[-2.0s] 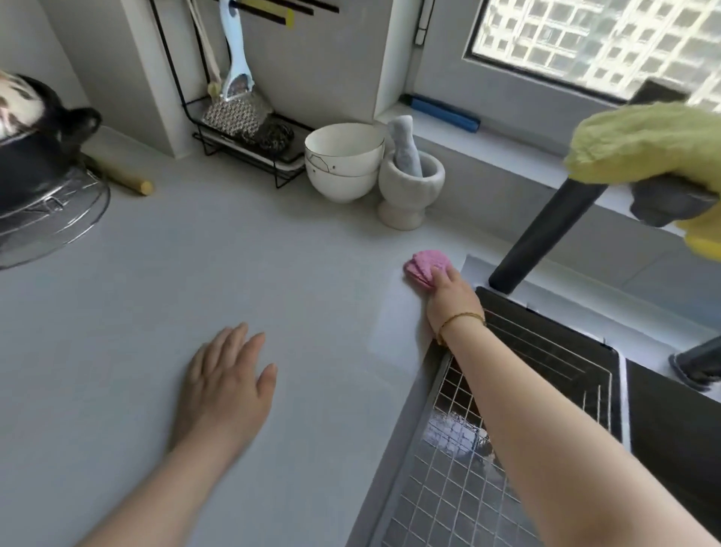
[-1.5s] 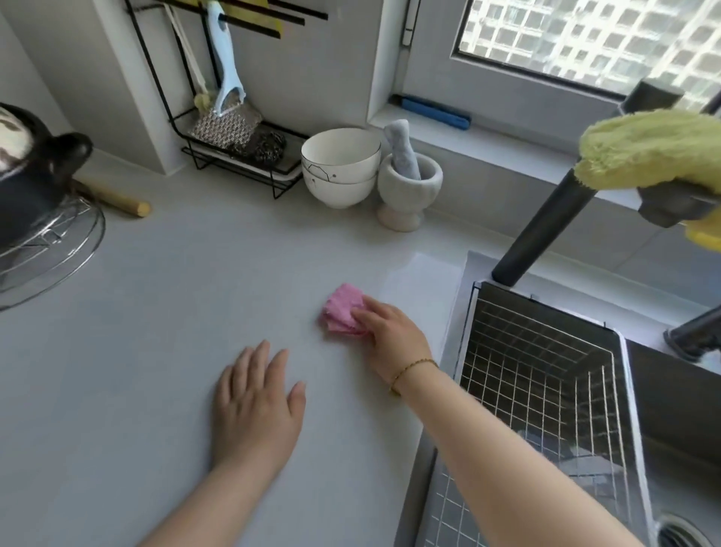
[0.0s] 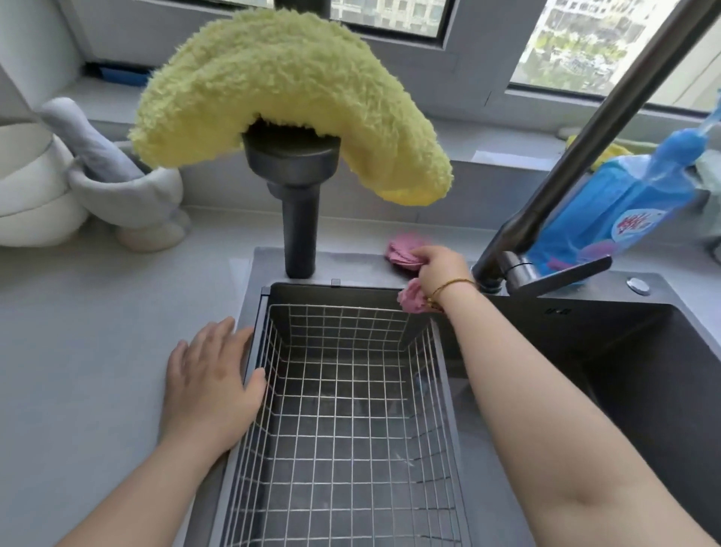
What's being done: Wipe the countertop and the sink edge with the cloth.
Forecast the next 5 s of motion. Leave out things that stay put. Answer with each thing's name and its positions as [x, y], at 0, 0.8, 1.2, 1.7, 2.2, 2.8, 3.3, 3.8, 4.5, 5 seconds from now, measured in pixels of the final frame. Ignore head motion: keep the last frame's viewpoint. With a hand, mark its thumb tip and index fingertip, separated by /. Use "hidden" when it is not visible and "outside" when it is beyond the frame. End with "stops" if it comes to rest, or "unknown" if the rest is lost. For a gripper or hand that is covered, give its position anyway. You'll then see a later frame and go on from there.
pink cloth: [408, 265] [418, 282] [343, 266] [441, 329] [485, 542] outside outside outside outside [677, 310]
left hand: [260, 350]/[247, 304] [261, 351]/[253, 301] [259, 352]/[251, 303] [258, 355]/[252, 310] [261, 361]/[254, 319] outside outside outside/[508, 520] [661, 349]/[663, 323] [700, 154]/[654, 124]
right hand: [431, 269]/[408, 247] [437, 279]/[424, 259] [371, 273]/[349, 281] [461, 322]/[430, 299] outside/[463, 504] outside outside outside outside [699, 323]/[686, 301]

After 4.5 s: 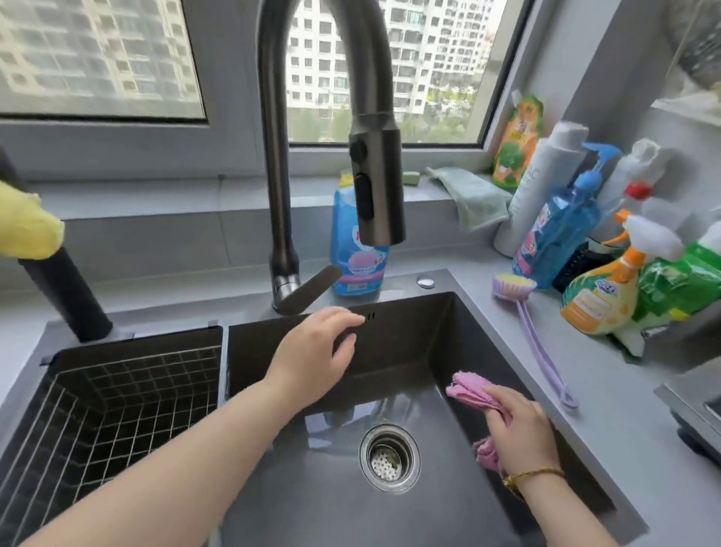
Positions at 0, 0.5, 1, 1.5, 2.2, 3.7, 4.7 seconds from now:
pink cloth: [475, 400] [438, 293] [408, 260] [338, 306] [326, 316] [401, 415] [390, 430]
blue dish soap pump bottle: [355, 242] [361, 234] [355, 205] [345, 206] [355, 216] [360, 245] [360, 245]
metal faucet lever handle: [309, 290] [309, 290] [309, 290] [309, 290] [309, 290] [324, 272] [327, 277]
left hand: [352, 325]/[361, 305] [380, 176]/[356, 160] [363, 145]/[354, 129] [344, 142]/[333, 129] [352, 156]/[338, 142] [333, 271]/[335, 263] [328, 269]/[328, 267]
right hand: [494, 399]/[483, 378] [453, 299]/[444, 284] [413, 273]/[411, 255] [354, 304]/[339, 301] [339, 314]/[327, 315] [379, 391]/[377, 386] [370, 396]/[372, 393]

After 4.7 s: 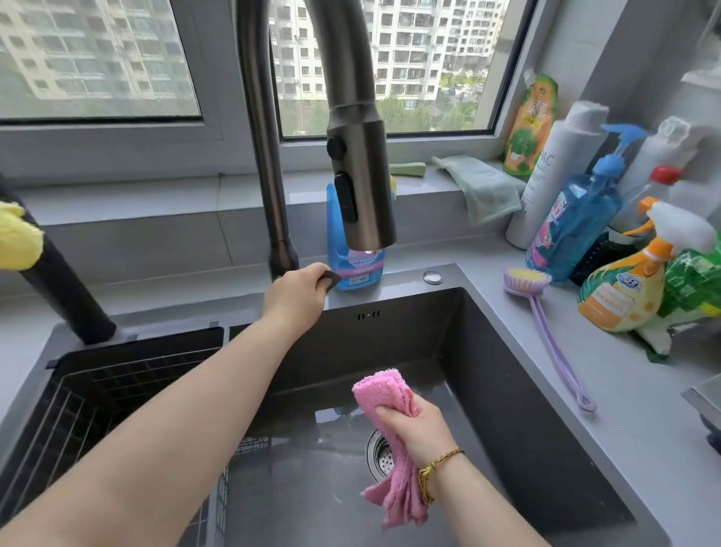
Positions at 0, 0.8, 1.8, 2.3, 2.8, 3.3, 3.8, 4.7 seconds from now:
pink cloth: [391, 440] [367, 439] [366, 453] [365, 467] [371, 440] [391, 449] [355, 458] [338, 444]
metal faucet lever handle: [326, 279] [308, 295] [308, 295] [308, 295] [308, 295] [324, 273] [309, 289] [309, 289]
left hand: [325, 271]/[327, 268] [333, 352]/[331, 357] [342, 416]/[360, 423] [370, 422]/[387, 422] [341, 394]/[365, 393] [330, 275]/[341, 283] [381, 431]/[380, 476] [324, 460]/[331, 450]
right hand: [370, 403]/[371, 401] [358, 375]/[361, 383] [394, 399]/[383, 414] [368, 417]/[359, 437] [368, 426]/[366, 436] [382, 417]/[379, 422] [376, 461]/[365, 429] [356, 435]/[364, 444]

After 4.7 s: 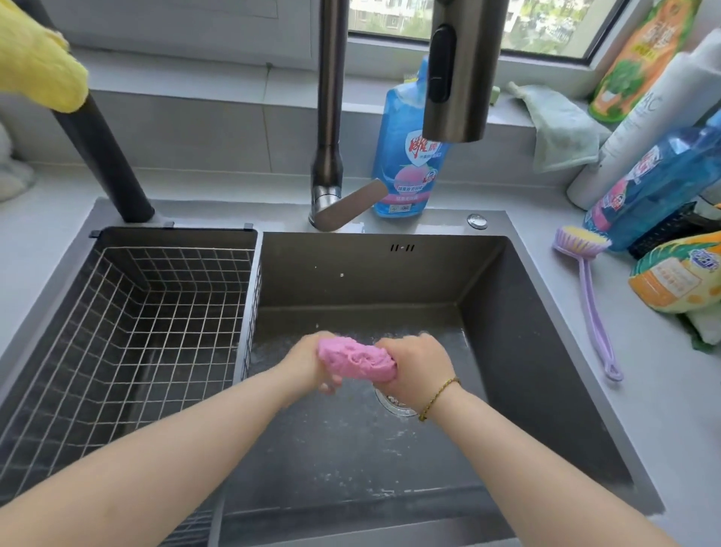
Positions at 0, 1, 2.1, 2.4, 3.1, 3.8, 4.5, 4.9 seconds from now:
pink cloth: [356, 360] [368, 365] [383, 386] [369, 378] [380, 343] [342, 350] [333, 382] [322, 392]
left hand: [340, 371]/[348, 363] [328, 369]/[350, 346] [365, 415]/[363, 412] [352, 354]/[363, 348] [357, 339]/[364, 333] [355, 331]/[360, 319] [329, 359]/[318, 344] [329, 381]/[342, 350]
right hand: [375, 355]/[380, 365] [354, 378]/[368, 384] [390, 362]/[392, 371] [354, 391]/[373, 395] [357, 368]/[382, 371] [335, 370]/[351, 345] [340, 356]/[358, 375] [335, 367]/[343, 340]

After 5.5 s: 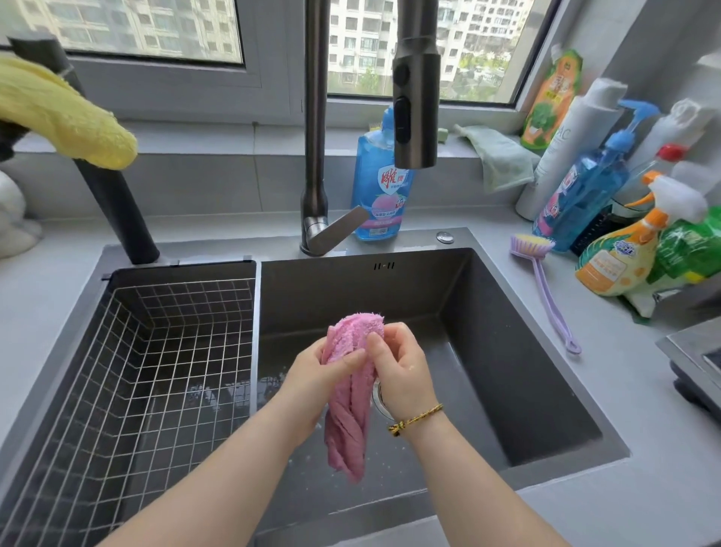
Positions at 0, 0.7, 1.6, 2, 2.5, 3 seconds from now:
pink cloth: [351, 389] [410, 355] [601, 399] [603, 388] [599, 365] [602, 370]
purple dish brush: [545, 290] [545, 290] [545, 290] [544, 274] [521, 263] [537, 268]
left hand: [370, 346]/[368, 339] [411, 292]/[420, 301] [585, 371]/[584, 335] [565, 319]/[561, 300] [560, 307]/[553, 286] [530, 300]/[528, 284]
right hand: [364, 332]/[365, 342] [439, 328]/[422, 335] [619, 392]/[603, 372] [611, 387]/[597, 346] [604, 366]/[582, 325] [606, 343]/[589, 332]

